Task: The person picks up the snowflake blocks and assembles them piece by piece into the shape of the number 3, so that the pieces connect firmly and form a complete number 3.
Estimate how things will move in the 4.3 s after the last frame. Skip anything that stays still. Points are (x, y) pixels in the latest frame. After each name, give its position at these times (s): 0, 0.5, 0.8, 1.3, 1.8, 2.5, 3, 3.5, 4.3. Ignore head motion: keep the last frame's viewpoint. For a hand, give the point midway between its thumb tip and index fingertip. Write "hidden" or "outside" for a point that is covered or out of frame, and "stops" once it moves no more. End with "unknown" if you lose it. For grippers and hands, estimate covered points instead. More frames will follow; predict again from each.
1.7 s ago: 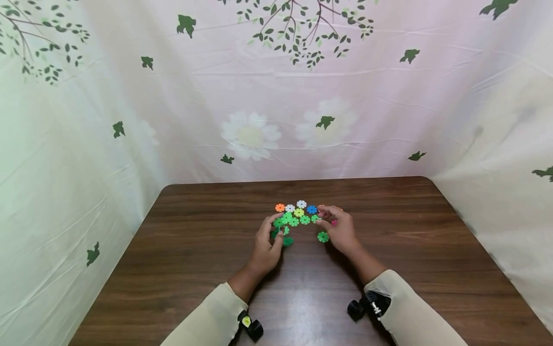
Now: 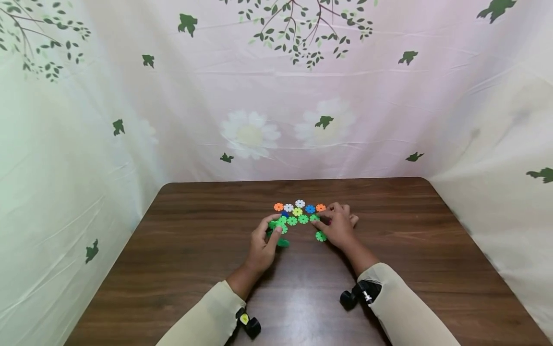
green snowflake block: (314, 219) (315, 219) (317, 219) (317, 220) (316, 220) (312, 221) (306, 217) (301, 214) (296, 216)
right hand: (319, 219) (320, 219) (322, 220) (322, 220) (323, 220) (319, 222) (310, 218) (306, 215) (302, 219)

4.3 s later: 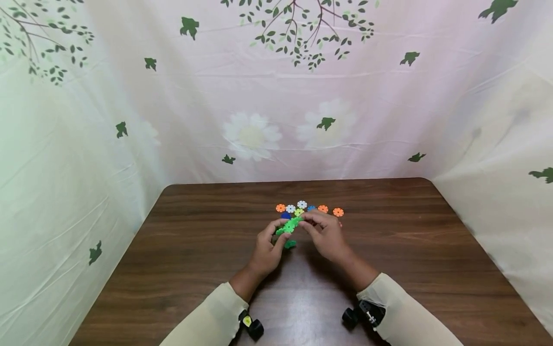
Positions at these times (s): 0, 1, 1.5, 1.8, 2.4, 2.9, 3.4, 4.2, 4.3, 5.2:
green snowflake block: (322, 243) (322, 243) (322, 243) (322, 243) (322, 243) (322, 240) (323, 237) (323, 231) (324, 229) (314, 227)
right hand: (302, 223) (301, 229) (300, 229) (303, 223) (322, 226) (324, 232) (325, 240) (322, 232) (322, 230) (316, 227)

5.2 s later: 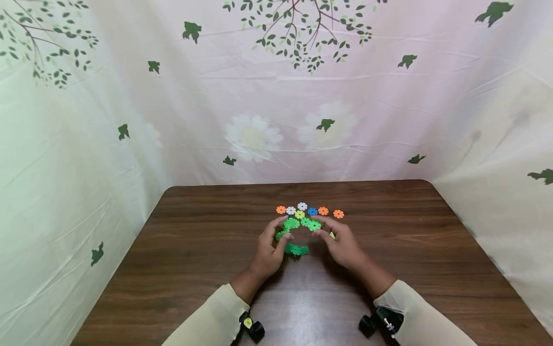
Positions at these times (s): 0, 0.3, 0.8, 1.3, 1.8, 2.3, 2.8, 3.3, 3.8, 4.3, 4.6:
green snowflake block assembly: (282, 235) (285, 236) (290, 237) (293, 236) (295, 238) (285, 233) (276, 231) (274, 231) stops
green snowflake block: (314, 226) (312, 227) (311, 227) (310, 230) (310, 233) (303, 224) (293, 223) hidden hidden hidden hidden
left hand: (292, 227) (297, 230) (300, 231) (302, 232) (303, 234) (295, 228) (286, 226) stops
right hand: (316, 226) (314, 227) (313, 227) (312, 229) (313, 232) (311, 226) (313, 223) (311, 219) (309, 218) (308, 226) (309, 230)

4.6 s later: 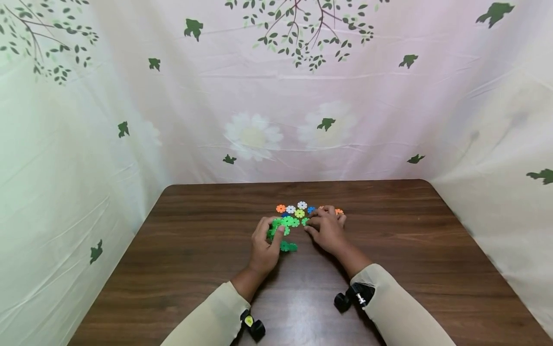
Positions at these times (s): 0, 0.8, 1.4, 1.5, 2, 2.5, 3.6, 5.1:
right hand: (309, 229) (311, 226) (312, 220) (312, 219) (308, 221) (306, 223) (302, 229) (303, 219)

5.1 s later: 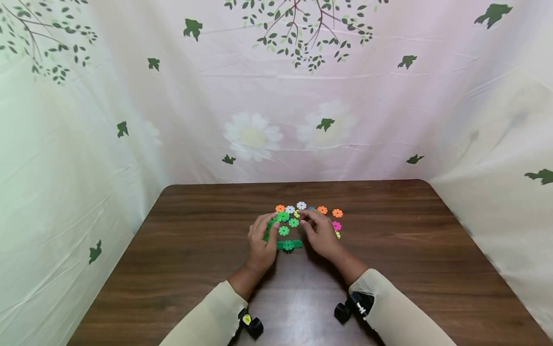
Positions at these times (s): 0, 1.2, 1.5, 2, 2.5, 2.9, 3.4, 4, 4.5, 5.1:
green snowflake block: (294, 222) (297, 227) (301, 228) (305, 225) (303, 218) (300, 218) (297, 219) (296, 221) (292, 220) (289, 218)
right hand: (303, 219) (301, 231) (301, 230) (305, 223) (304, 217) (300, 219) (297, 219) (295, 221) (294, 218) (299, 221)

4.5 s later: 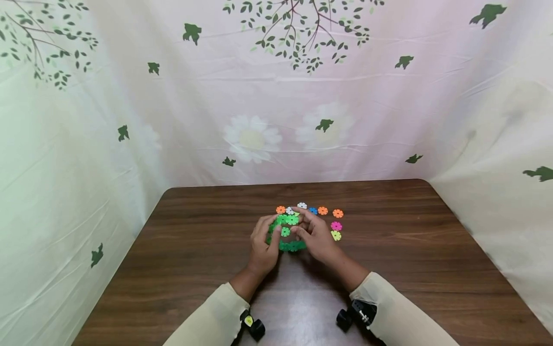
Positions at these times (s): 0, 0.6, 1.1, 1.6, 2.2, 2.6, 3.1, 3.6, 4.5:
green snowflake block: (285, 232) (285, 232) (285, 232) (285, 232) (287, 232) (288, 232) (291, 232) (294, 229) (306, 220)
right hand: (294, 219) (299, 222) (296, 229) (297, 232) (296, 237) (293, 235) (297, 236) (300, 231) (311, 225)

